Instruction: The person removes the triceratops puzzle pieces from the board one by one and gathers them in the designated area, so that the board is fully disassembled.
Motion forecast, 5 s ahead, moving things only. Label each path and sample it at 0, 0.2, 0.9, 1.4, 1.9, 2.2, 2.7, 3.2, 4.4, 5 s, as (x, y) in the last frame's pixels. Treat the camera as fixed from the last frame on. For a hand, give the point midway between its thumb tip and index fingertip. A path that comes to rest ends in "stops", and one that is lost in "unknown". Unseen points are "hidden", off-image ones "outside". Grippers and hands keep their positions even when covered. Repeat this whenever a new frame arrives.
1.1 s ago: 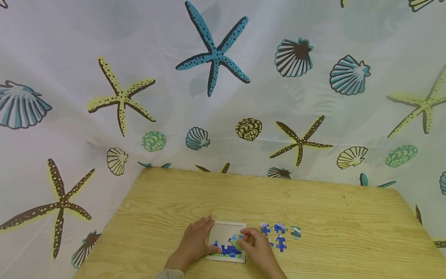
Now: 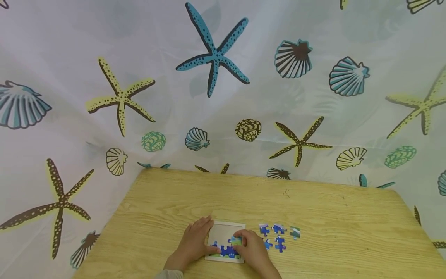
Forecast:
light blue and green puzzle piece: (237, 242) (236, 241) (236, 239) (253, 232) (280, 237) (292, 242) (296, 246) stops
right hand: (221, 231) (221, 231) (222, 229) (239, 223) (261, 227) (273, 230) (276, 234) (276, 234) (248, 228) (208, 236)

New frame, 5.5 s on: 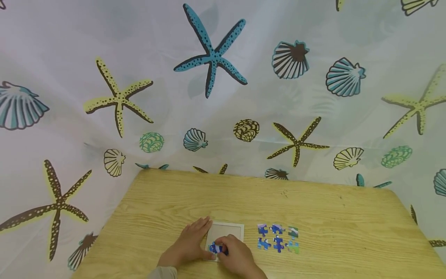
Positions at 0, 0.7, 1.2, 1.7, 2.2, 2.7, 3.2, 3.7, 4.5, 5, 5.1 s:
blue and green corner puzzle piece: (213, 249) (213, 249) (212, 249) (213, 248) (216, 246) (242, 251) (265, 259) stops
right hand: (205, 238) (203, 238) (203, 238) (204, 237) (207, 233) (231, 237) (250, 244) (249, 244) (223, 235) (213, 238) (213, 238)

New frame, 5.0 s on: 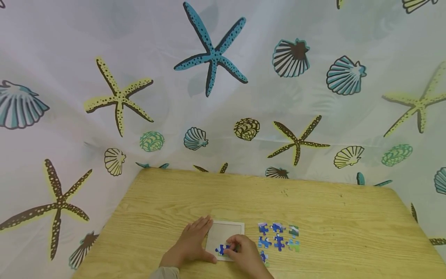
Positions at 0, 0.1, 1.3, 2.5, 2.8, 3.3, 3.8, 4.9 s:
dark blue edge puzzle piece: (224, 250) (224, 250) (225, 250) (248, 245) (272, 249) (279, 259) (279, 258) hidden
right hand: (214, 236) (213, 237) (213, 239) (237, 231) (259, 236) (265, 244) (265, 245) (233, 233)

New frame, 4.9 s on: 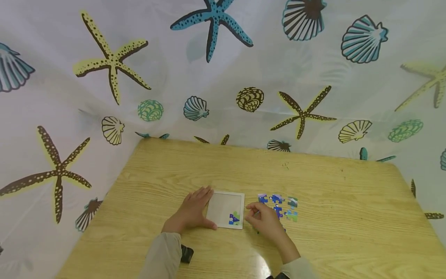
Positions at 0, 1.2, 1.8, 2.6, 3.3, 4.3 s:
green corner puzzle piece with blue tail: (234, 219) (234, 219) (234, 219) (237, 217) (279, 217) (292, 232)
right hand: (232, 205) (221, 210) (220, 209) (227, 203) (262, 208) (277, 218)

